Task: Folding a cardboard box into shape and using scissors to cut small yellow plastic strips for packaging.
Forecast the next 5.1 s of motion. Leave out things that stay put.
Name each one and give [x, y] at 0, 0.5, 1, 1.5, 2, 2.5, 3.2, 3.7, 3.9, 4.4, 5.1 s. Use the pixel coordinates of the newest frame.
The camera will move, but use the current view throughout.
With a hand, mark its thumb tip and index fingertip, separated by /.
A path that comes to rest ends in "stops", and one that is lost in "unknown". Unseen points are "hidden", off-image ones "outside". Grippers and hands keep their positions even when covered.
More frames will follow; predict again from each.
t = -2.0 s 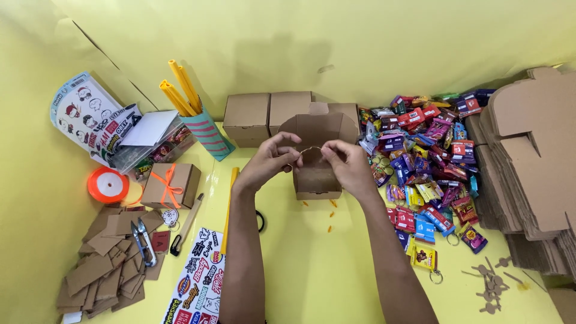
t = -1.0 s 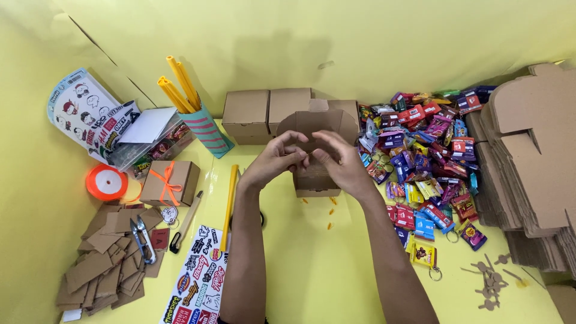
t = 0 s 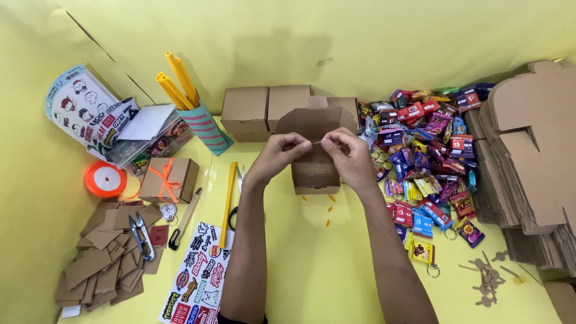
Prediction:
thin yellow plastic strip: [316, 142] [311, 147] [314, 141] [302, 135] [298, 138] [319, 153] [306, 142] [308, 140] [313, 140] [302, 145] [301, 155]
left hand: [311, 146]/[313, 147] [310, 145]/[314, 151] [303, 143]/[306, 148] [272, 120]/[278, 123] [272, 118]/[272, 121] [316, 151]/[317, 148] [293, 127]/[294, 128] [296, 127]/[297, 127] [312, 136]/[312, 137] [298, 127]/[300, 130] [291, 153]/[290, 157]
right hand: [323, 140]/[320, 144] [312, 149]/[308, 137] [326, 142]/[322, 144] [330, 150]/[325, 149] [324, 160]/[325, 157] [330, 158]/[321, 128] [315, 159]/[309, 159] [330, 161]/[317, 133] [312, 146]/[309, 138] [314, 154]/[309, 157] [314, 157]/[318, 159]

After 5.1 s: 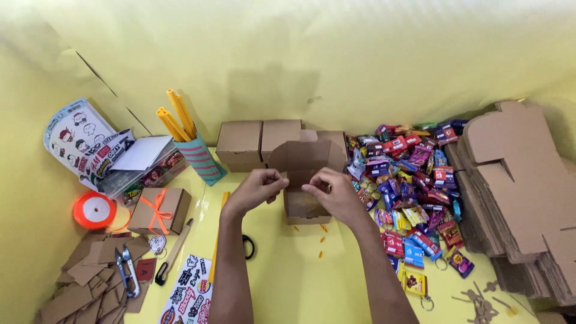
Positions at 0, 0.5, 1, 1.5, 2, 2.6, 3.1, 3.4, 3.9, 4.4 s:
small yellow plastic piece: [295, 228] [295, 228] [299, 214] [303, 201] [306, 187] [315, 171] [307, 171] [305, 168] [314, 167] [315, 171]
left hand: [284, 183]/[283, 187] [282, 154]/[285, 159] [278, 150]/[283, 155] [276, 149]/[279, 154] [284, 152]/[288, 155] [314, 176]/[315, 171] [301, 160]/[304, 161] [304, 161]/[306, 160] [311, 168]/[315, 149] [308, 184]/[311, 180]
right hand: [305, 187]/[309, 189] [298, 217]/[292, 219] [290, 226]/[294, 224] [298, 228]/[297, 230] [307, 185]/[302, 188] [320, 167]/[318, 165] [318, 172]/[311, 168] [308, 170]/[307, 163] [312, 167]/[311, 170] [320, 164]/[318, 170]

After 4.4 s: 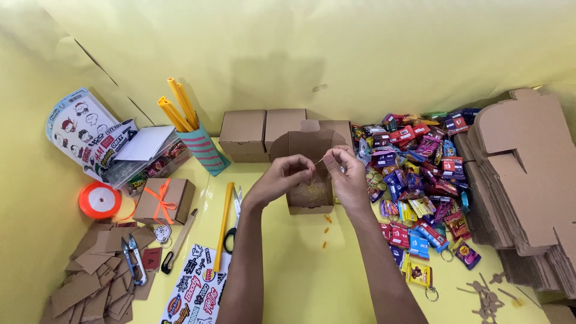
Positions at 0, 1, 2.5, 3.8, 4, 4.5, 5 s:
small yellow plastic piece: [320, 161] [312, 162] [316, 161] [320, 152] [321, 155] [314, 161] [304, 174]
left hand: [313, 175]/[316, 171] [308, 163]/[313, 169] [314, 176]/[321, 173] [312, 165]/[316, 169] [312, 176]/[314, 169] [310, 166]/[314, 176] [306, 176]/[309, 184]
right hand: [325, 154]/[323, 160] [312, 161]/[310, 160] [317, 158]/[313, 162] [317, 157]/[313, 158] [324, 154]/[320, 156] [321, 158]/[318, 165] [307, 168]/[303, 171]

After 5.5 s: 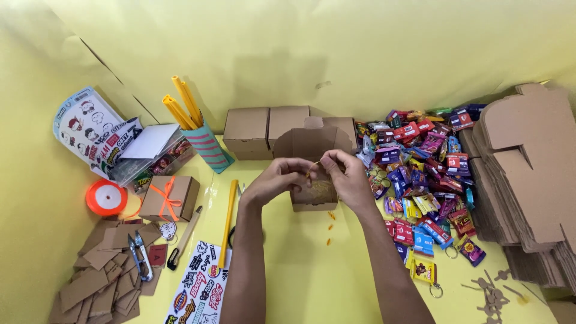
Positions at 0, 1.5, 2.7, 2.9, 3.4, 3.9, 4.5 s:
left hand: [306, 179]/[317, 170] [308, 170]/[311, 163] [306, 169]/[311, 153] stops
right hand: [321, 157]/[318, 164] [309, 166]/[306, 164] [315, 166]/[312, 163] [317, 164]/[313, 160] [313, 170]/[310, 166] [312, 167]/[306, 161] [312, 168]/[305, 160]

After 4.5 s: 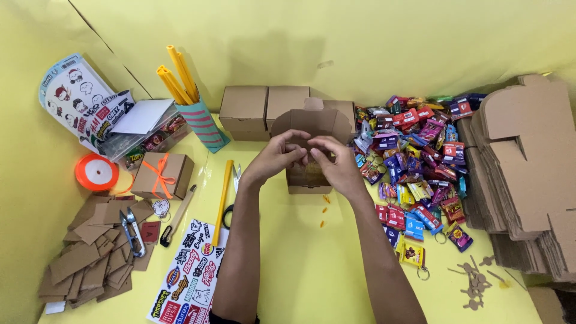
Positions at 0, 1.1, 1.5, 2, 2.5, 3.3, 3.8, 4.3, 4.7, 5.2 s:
right hand: [312, 148]/[306, 140] [312, 146]/[306, 138] [311, 150]/[308, 149] [310, 154]/[307, 155] [309, 151]/[305, 152] [313, 150]/[308, 150] [311, 151]/[306, 139] [317, 144]/[313, 135] [320, 144]/[317, 138] [311, 148]/[308, 153]

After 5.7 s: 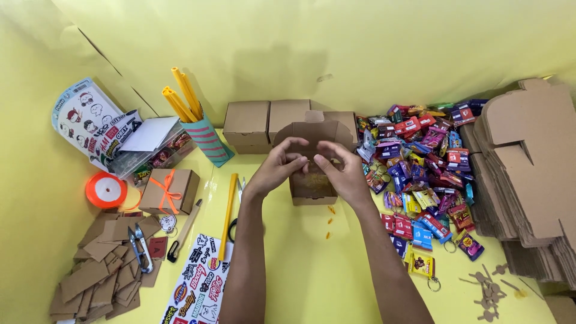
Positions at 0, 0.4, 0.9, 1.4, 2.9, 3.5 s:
right hand: [318, 157]/[318, 145] [305, 165]/[303, 162] [321, 157]/[318, 159] [310, 161]/[305, 161] stops

